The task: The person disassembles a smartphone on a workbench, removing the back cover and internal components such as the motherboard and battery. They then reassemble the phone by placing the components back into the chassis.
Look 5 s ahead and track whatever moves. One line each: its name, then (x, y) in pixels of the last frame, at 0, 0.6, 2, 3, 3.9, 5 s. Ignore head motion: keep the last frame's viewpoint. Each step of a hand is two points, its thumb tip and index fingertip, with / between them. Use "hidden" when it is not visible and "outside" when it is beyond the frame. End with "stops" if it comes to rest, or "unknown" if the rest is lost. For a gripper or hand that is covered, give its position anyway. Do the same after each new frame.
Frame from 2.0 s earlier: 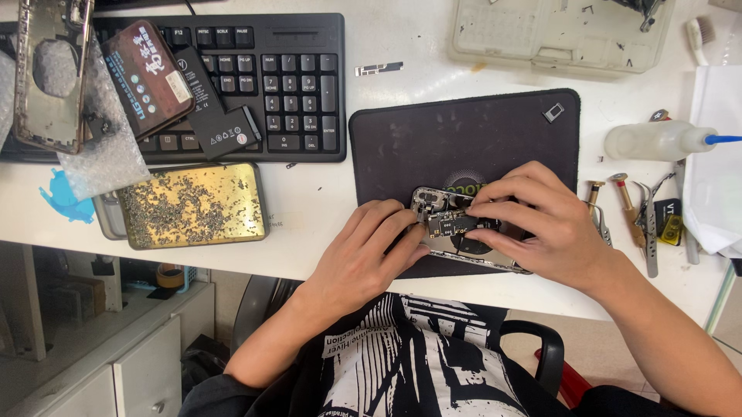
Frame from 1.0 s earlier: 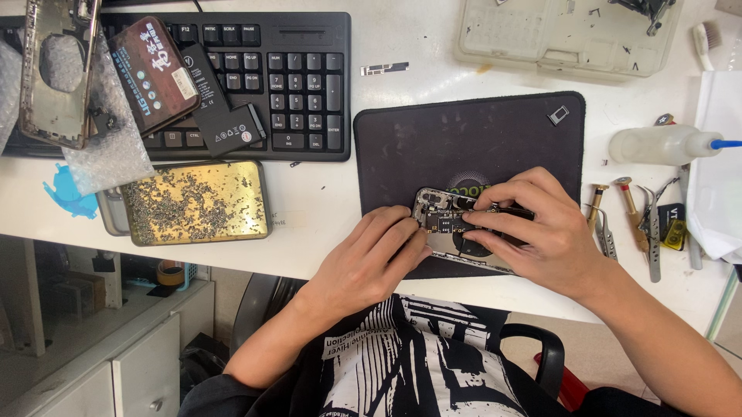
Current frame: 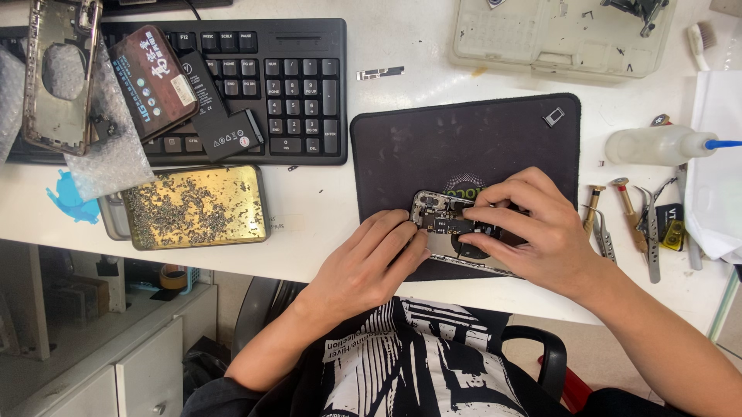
phone motherboard: (449, 224) (448, 224) (421, 292) (447, 282) (453, 220) (455, 220)
left hand: (425, 256)/(420, 232) (424, 257)/(421, 232) (423, 311)/(408, 280) (459, 305)/(447, 296) (415, 243)/(417, 221) (400, 250)/(419, 225)
right hand: (465, 244)/(468, 213) (467, 242)/(469, 215) (490, 282)/(503, 259) (458, 329)/(466, 283) (483, 244)/(482, 227) (483, 241)/(480, 226)

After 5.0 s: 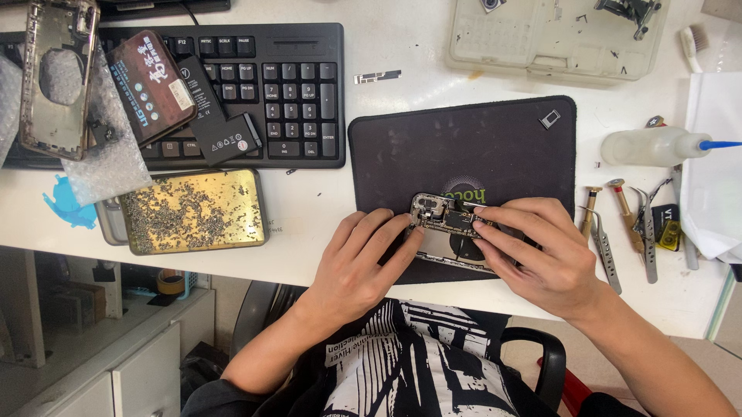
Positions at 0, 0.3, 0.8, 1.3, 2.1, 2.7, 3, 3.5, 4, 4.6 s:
phone motherboard: (452, 221) (456, 221) (455, 220) (453, 220) (453, 216) (453, 215) (451, 213) (448, 212) (453, 211) (463, 207)
left hand: (398, 252)/(416, 227) (399, 252)/(414, 230) (400, 254)/(414, 229) (398, 255)/(413, 228) (398, 252)/(416, 227) (397, 252)/(419, 226) (396, 251)/(420, 226) (396, 253)/(421, 222) (407, 248)/(425, 218) (441, 225)/(429, 211)
right hand: (480, 242)/(477, 227) (485, 239)/(484, 225) (484, 241)/(481, 226) (481, 244)/(480, 228) (483, 239)/(481, 224) (481, 239)/(480, 223) (478, 238)/(477, 221) (474, 233)/(471, 217) (474, 238)/(475, 216) (477, 239)/(486, 212)

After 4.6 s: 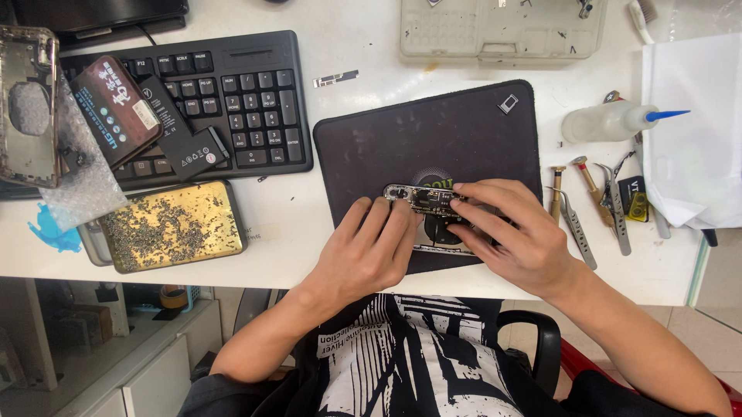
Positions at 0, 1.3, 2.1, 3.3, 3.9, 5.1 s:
right hand: (452, 231)/(454, 203) (464, 233)/(451, 219) (442, 263)/(439, 222) (462, 246)/(458, 232) (473, 244)/(471, 231) (451, 266)/(447, 244)

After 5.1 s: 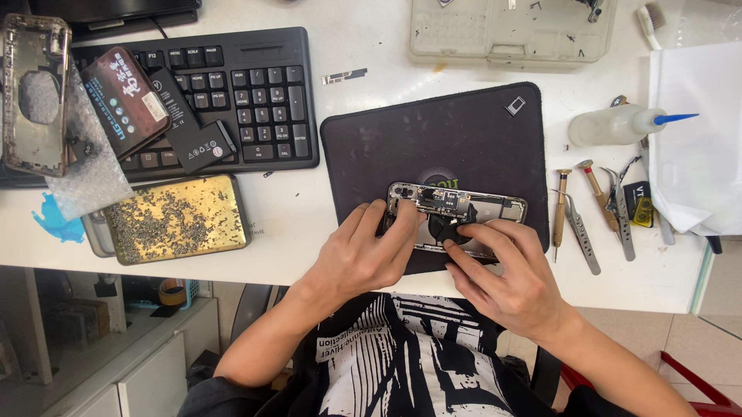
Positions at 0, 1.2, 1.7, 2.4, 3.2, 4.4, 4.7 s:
left hand: (412, 221)/(400, 215) (412, 219)/(401, 210) (407, 222)/(404, 210) (413, 220)/(403, 210) (412, 219)/(401, 212) (415, 213)/(444, 181) (417, 218)/(438, 188)
right hand: (453, 267)/(450, 244) (436, 243)/(442, 216) (438, 243)/(437, 217) (429, 238)/(440, 219) (477, 243)/(484, 229) (472, 235)/(471, 222) (466, 229)/(467, 214)

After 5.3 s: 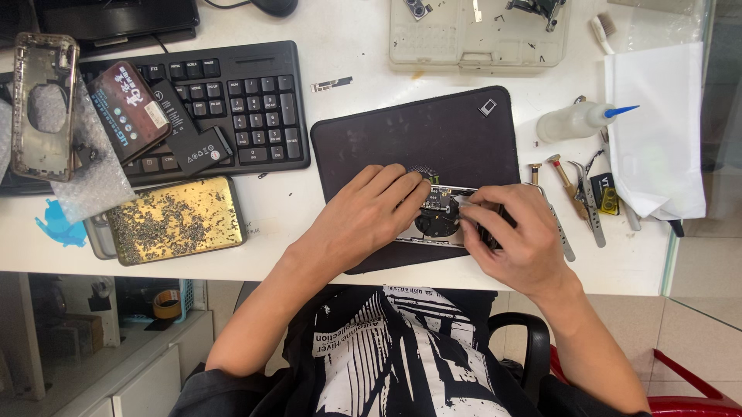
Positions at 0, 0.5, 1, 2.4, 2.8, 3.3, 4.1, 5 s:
phone motherboard: (438, 200) (421, 196) (415, 196) (566, 198) (559, 196) stops
left hand: (407, 212)/(423, 180) (393, 229)/(393, 182) (391, 235)/(388, 192) (406, 255)/(399, 212) (421, 248)/(423, 224) (420, 244)/(421, 222) (417, 242)/(420, 223) (426, 232)/(424, 218)
right hand: (465, 223)/(466, 210) (428, 221)/(439, 184) (425, 213)/(432, 188) (558, 211)/(575, 194) (463, 238)/(476, 222) (461, 230)/(467, 226) (455, 226)/(463, 222) (454, 229)/(462, 222)

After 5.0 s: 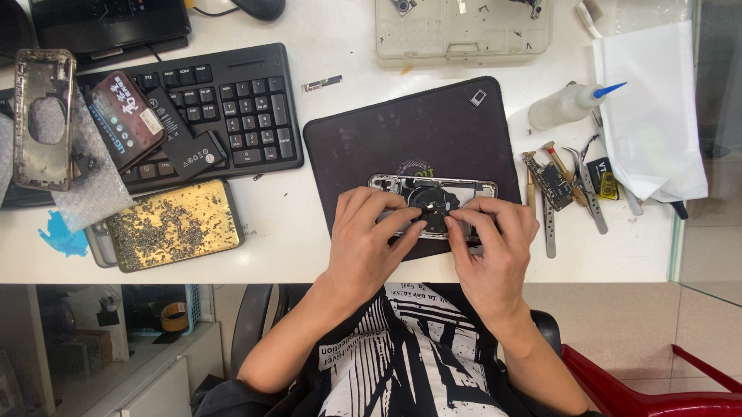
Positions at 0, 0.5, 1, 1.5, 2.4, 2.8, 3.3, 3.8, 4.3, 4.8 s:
round black and copper charging coil: (432, 210) (432, 208) (429, 209) (434, 210) (433, 249) (433, 249) (434, 253) (435, 253) (432, 248) (429, 209)
left hand: (420, 225)/(416, 211) (418, 228)/(415, 221) (420, 228)/(414, 217) (429, 231)/(426, 215) (413, 266)/(417, 245) (412, 271)/(422, 253) (412, 272)/(424, 257) (410, 273)/(422, 256) (414, 260)/(418, 244) (419, 221)/(425, 200)
right hand: (448, 221)/(456, 214) (445, 223)/(463, 193) (446, 211)/(448, 200) (456, 199)/(457, 189) (468, 242)/(469, 232) (460, 247)/(456, 234) (457, 249)/(454, 237) (434, 254)/(436, 218) (460, 225)/(452, 200) (451, 220)/(448, 197)

